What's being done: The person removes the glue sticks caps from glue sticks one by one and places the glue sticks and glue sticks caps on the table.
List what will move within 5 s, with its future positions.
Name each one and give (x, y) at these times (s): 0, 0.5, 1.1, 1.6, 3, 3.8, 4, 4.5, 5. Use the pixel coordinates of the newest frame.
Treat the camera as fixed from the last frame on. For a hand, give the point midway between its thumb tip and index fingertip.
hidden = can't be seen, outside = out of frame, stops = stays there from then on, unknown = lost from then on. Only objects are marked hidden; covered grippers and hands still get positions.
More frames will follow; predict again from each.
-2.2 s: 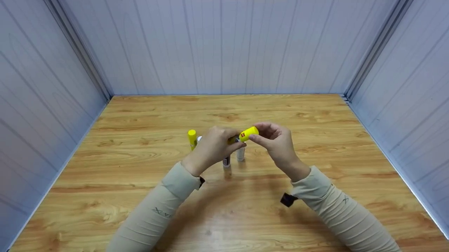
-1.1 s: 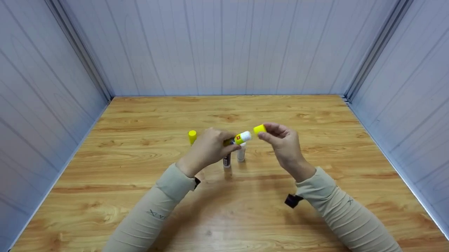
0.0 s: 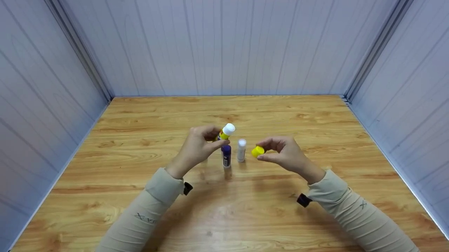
yellow glue stick: (222, 137) (223, 142) (225, 147) (228, 154) (233, 185) stops
yellow glue stick cap: (257, 151) (254, 174) (255, 190) stops
left hand: (226, 138) (227, 142) (228, 149) (229, 155) (232, 188) stops
right hand: (255, 151) (251, 175) (253, 190) (253, 193) (252, 192) (247, 158) (247, 152) (243, 145) (238, 143)

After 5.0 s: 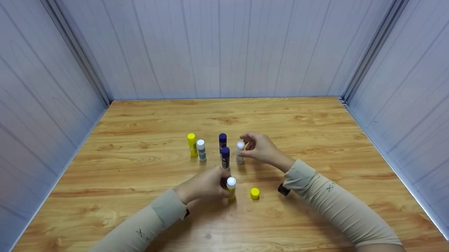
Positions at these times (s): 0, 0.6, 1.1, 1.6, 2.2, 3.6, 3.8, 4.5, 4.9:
white glue stick: (240, 155) (240, 155) (241, 154) (243, 138) (242, 130) (240, 139) (240, 138) (233, 137) (229, 135)
translucent glue stick cap: (241, 145) (240, 145) (242, 145) (250, 133) (255, 127) (252, 133) (252, 132) (262, 128) (262, 130)
left hand: (230, 191) (231, 191) (232, 192) (235, 163) (234, 139) (240, 140) (240, 138) (233, 138) (228, 137)
right hand: (237, 145) (234, 146) (236, 148) (243, 135) (248, 127) (247, 133) (249, 131) (259, 127) (259, 130)

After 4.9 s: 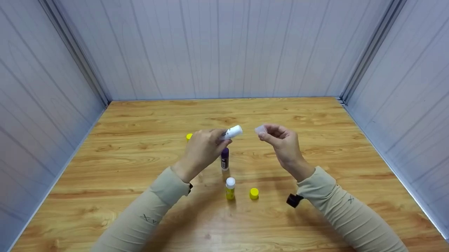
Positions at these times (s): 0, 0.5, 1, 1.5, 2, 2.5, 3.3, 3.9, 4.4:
white glue stick: (228, 135) (226, 133) (227, 137) (224, 139) (222, 144) (221, 150) (226, 169) (228, 172) (229, 172)
translucent glue stick cap: (261, 130) (254, 145) (252, 161) (252, 174) (251, 179) stops
left hand: (227, 137) (228, 135) (230, 139) (227, 139) (224, 143) (223, 150) (226, 168) (227, 172) (219, 168)
right hand: (258, 130) (251, 146) (248, 160) (249, 172) (249, 179) stops

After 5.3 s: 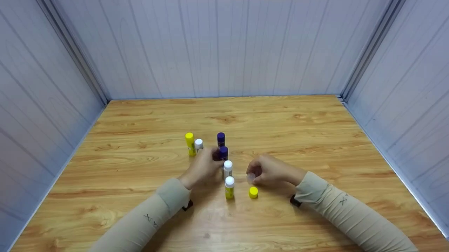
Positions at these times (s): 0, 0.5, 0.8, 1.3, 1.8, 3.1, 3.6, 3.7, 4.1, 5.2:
dark purple glue stick: (224, 158) (222, 156) (219, 148) (215, 137) (228, 134) (238, 132) (239, 132) (239, 132) (239, 133) (227, 129)
dark purple glue stick cap: (223, 150) (222, 148) (219, 141) (218, 127) (234, 123) (250, 122) (250, 124) (250, 124) (250, 125) (255, 133)
left hand: (223, 157) (223, 155) (221, 148) (217, 136) (230, 133) (245, 131) (245, 133) (245, 133) (245, 135) (231, 128)
right hand: (249, 179) (248, 177) (249, 165) (247, 140) (244, 126) (246, 121) (247, 123) (247, 123) (248, 123) (251, 134)

